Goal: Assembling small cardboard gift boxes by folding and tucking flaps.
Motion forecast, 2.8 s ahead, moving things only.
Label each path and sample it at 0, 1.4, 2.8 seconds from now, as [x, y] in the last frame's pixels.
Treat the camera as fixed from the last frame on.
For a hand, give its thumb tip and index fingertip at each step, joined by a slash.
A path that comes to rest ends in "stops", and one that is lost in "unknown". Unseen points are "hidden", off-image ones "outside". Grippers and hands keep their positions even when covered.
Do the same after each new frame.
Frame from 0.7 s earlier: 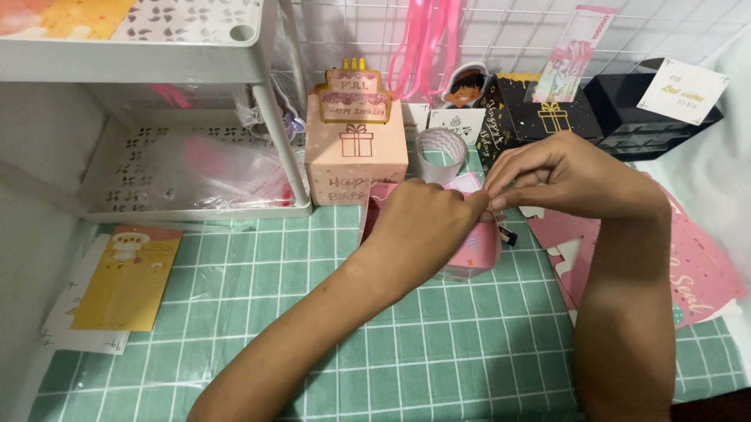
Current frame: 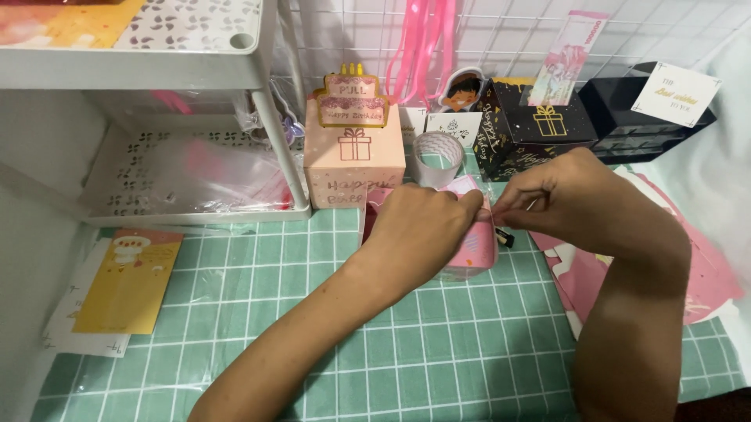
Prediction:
pink patterned cardboard gift box: [465, 238] [455, 227] [413, 239]
left hand: [440, 216]/[452, 218] [438, 222]/[454, 197] [350, 197]/[356, 223]
right hand: [498, 228]/[493, 225] [456, 218]/[452, 183] [387, 208]/[388, 202]

